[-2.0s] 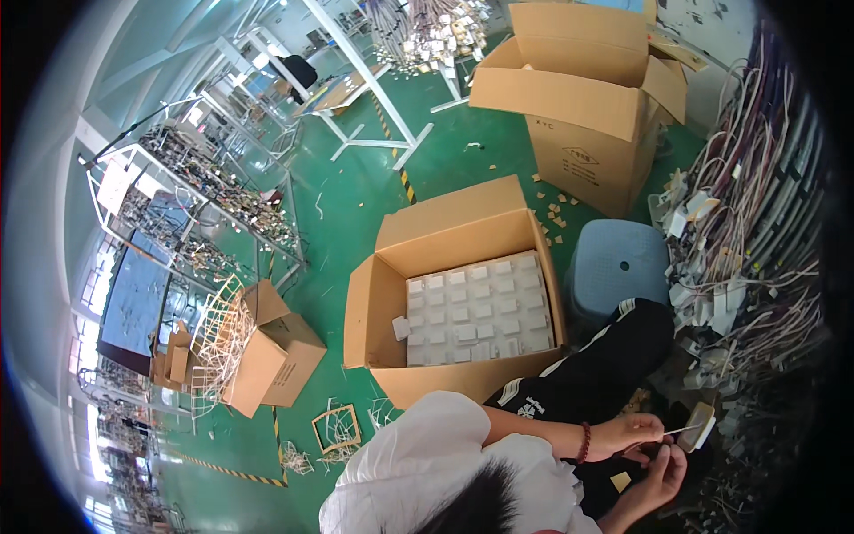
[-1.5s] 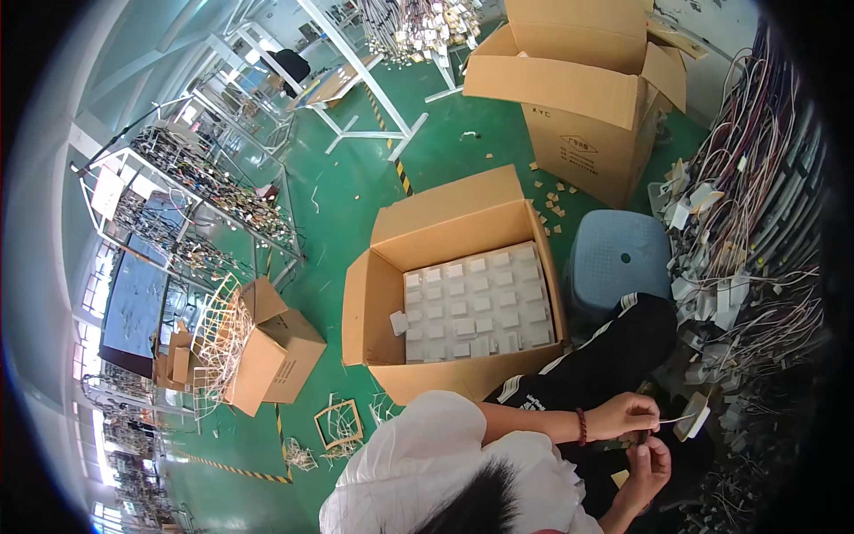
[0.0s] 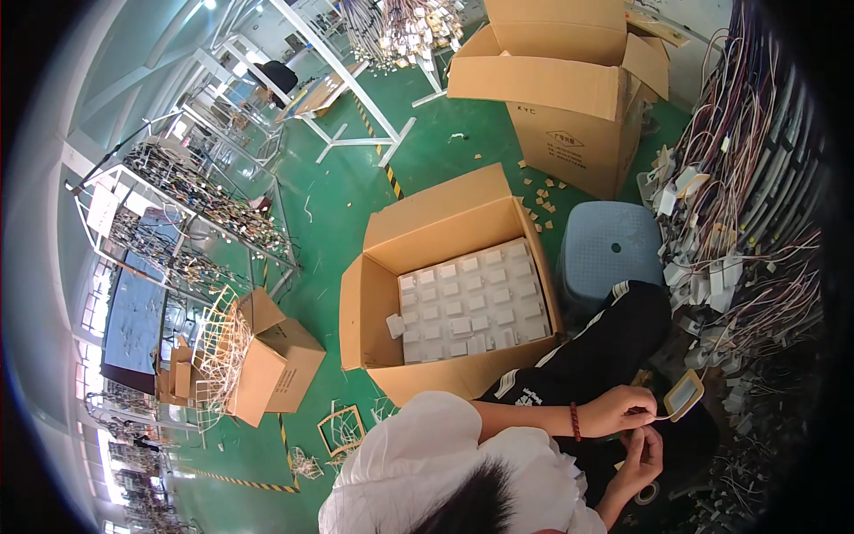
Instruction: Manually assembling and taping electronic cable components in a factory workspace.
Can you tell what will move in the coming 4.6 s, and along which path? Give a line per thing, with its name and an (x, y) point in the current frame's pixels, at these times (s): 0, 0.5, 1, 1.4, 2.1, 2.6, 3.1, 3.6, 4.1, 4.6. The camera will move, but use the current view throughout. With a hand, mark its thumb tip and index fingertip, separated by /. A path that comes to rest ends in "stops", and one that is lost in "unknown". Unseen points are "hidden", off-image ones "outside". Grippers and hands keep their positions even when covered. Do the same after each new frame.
cable with white housing and yellow gasket: (683, 395) (685, 395) (685, 404) (689, 400) (691, 406) (685, 390) (685, 392) (687, 393) (697, 422) (695, 419)
dark gray foam pad: hidden hidden hidden (623, 432) (639, 431) (636, 423) (645, 409) (648, 410) (647, 418) (645, 429)
left hand: (649, 421)/(648, 417) (649, 419)/(649, 416) (648, 424)/(647, 422) (638, 415)/(642, 415) (634, 420)/(638, 421) (633, 407)/(633, 409) (633, 415)/(636, 415) (634, 419)/(637, 419) (632, 419)/(634, 422) (630, 430)/(628, 440)
right hand: (642, 431)/(641, 427) (641, 431)/(638, 427) (633, 440)/(633, 438) (624, 437)/(627, 435) (640, 435)/(637, 436) (643, 436)/(647, 425) (654, 420)/(647, 418) (656, 421)/(647, 418) (656, 433)/(650, 418) (656, 443)/(650, 414)

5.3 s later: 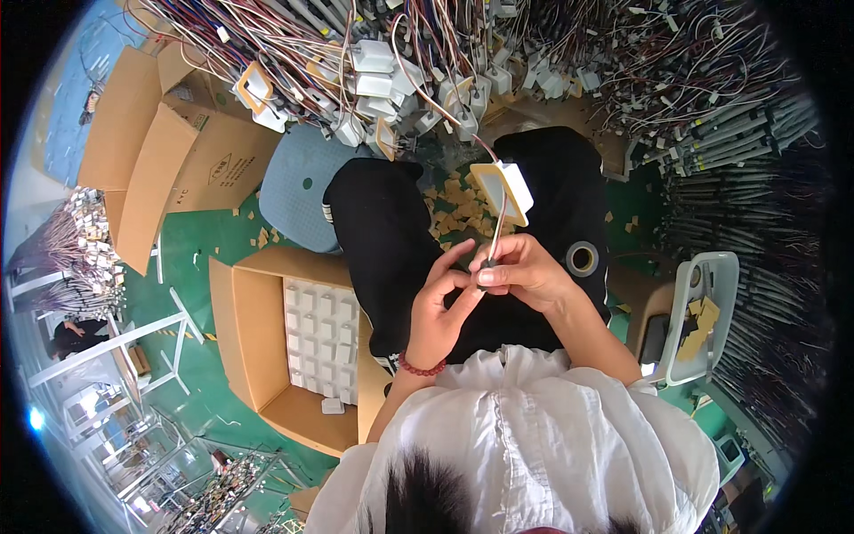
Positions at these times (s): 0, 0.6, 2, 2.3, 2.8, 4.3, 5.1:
cable with white housing and yellow gasket: (502, 192) (483, 206) (476, 319) (470, 324) (482, 325) (480, 286) (474, 332)
dark gray foam pad: (486, 271) (510, 275) hidden hidden hidden hidden hidden
gray tape roll: (582, 258) (582, 258) (582, 258) (582, 258) (582, 258) (529, 299) (516, 301)
left hand: (478, 287)/(479, 284) (461, 189)/(499, 175) (483, 319)/(441, 241) (475, 321)/(432, 243) (482, 310)/(469, 241) (494, 274)/(496, 270) (484, 340)/(448, 206)
right hand: (483, 276)/(476, 268) (526, 271)/(497, 261) (475, 291)/(473, 284) (474, 301)/(466, 289) (488, 295)/(483, 280) (527, 333)/(514, 275) (527, 345)/(483, 287)

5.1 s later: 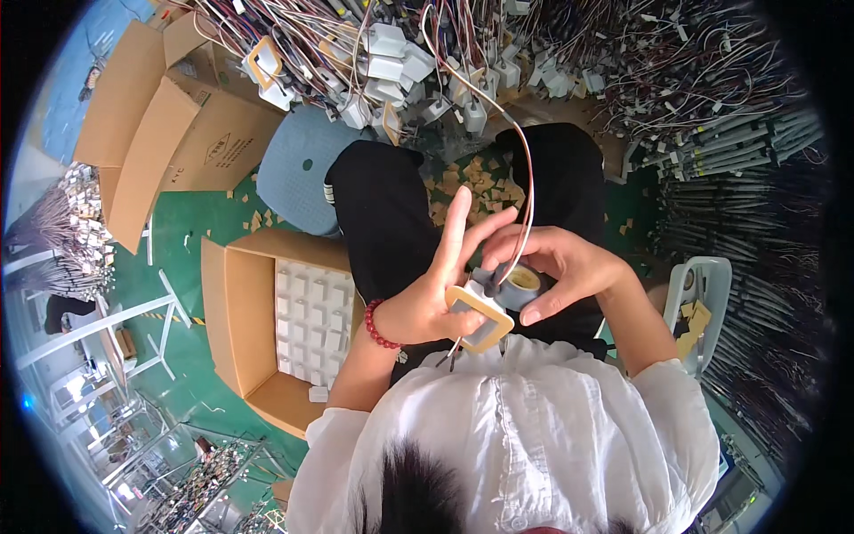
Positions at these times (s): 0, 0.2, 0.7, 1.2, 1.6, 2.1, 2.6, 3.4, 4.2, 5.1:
cable with white housing and yellow gasket: (478, 315) (473, 318) (466, 315) (445, 317) (461, 291) (448, 288) (434, 305) (443, 316) (441, 326) (456, 295)
gray tape roll: (519, 286) (520, 296) (512, 303) (509, 304) (524, 307) (483, 254) (494, 290) (471, 273) (474, 285) (531, 298)
left hand: (488, 323)/(454, 188) (483, 329)/(458, 190) (482, 328)/(478, 218) (454, 300)/(452, 284) (438, 282)/(444, 278) (438, 281)/(429, 283) (450, 287)/(423, 282) (444, 298)/(429, 291) (454, 313)/(452, 299) (443, 285)/(455, 273)
right hand: (530, 330)/(487, 271) (536, 342)/(489, 288) (527, 335)/(480, 293) (521, 344)/(484, 281) (539, 326)/(492, 292) (518, 279)/(506, 283) (501, 330)/(472, 272) (500, 308)/(486, 247) (489, 319)/(451, 276) (502, 297)/(498, 304)

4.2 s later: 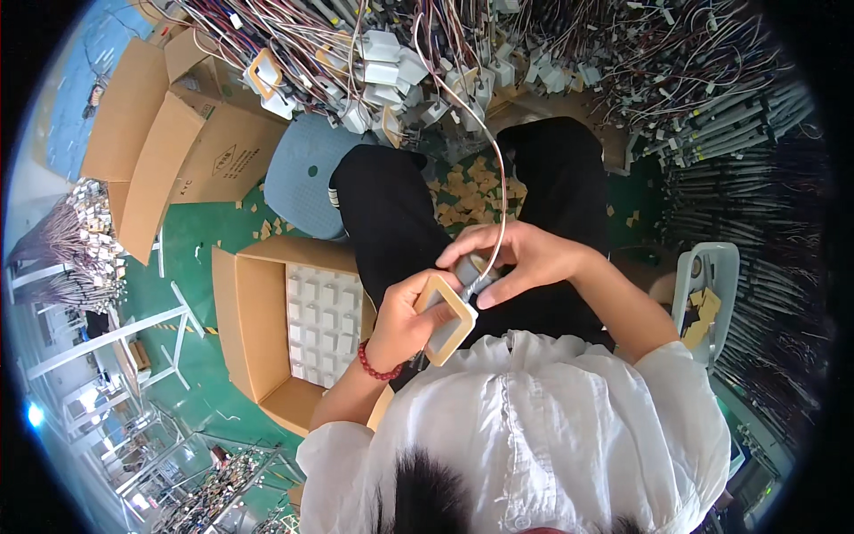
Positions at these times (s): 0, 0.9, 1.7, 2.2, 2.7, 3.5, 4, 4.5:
cable with white housing and yellow gasket: (446, 318) (459, 287) (358, 59) hidden hidden hidden hidden hidden
gray tape roll: (475, 274) (532, 286) hidden hidden (589, 219) (589, 219) (589, 219) hidden
red and white wire lead: hidden hidden outside outside (265, 79) (421, 126) (437, 194) (393, 153)
left hand: (458, 305)/(456, 290) (447, 278)/(457, 265) (384, 60)/(352, 55) (307, 40)/(300, 24) (247, 156)/(264, 163) (399, 261)/(418, 272) (393, 260)/(416, 270) (349, 307)/(349, 301)
right hand: (491, 308)/(453, 267) (504, 286)/(501, 293) (570, 228)/(563, 213) (523, 203)/(516, 175) (425, 165)/(415, 165) (421, 166)/(409, 184) (393, 259)/(390, 250) (378, 222)/(393, 221)

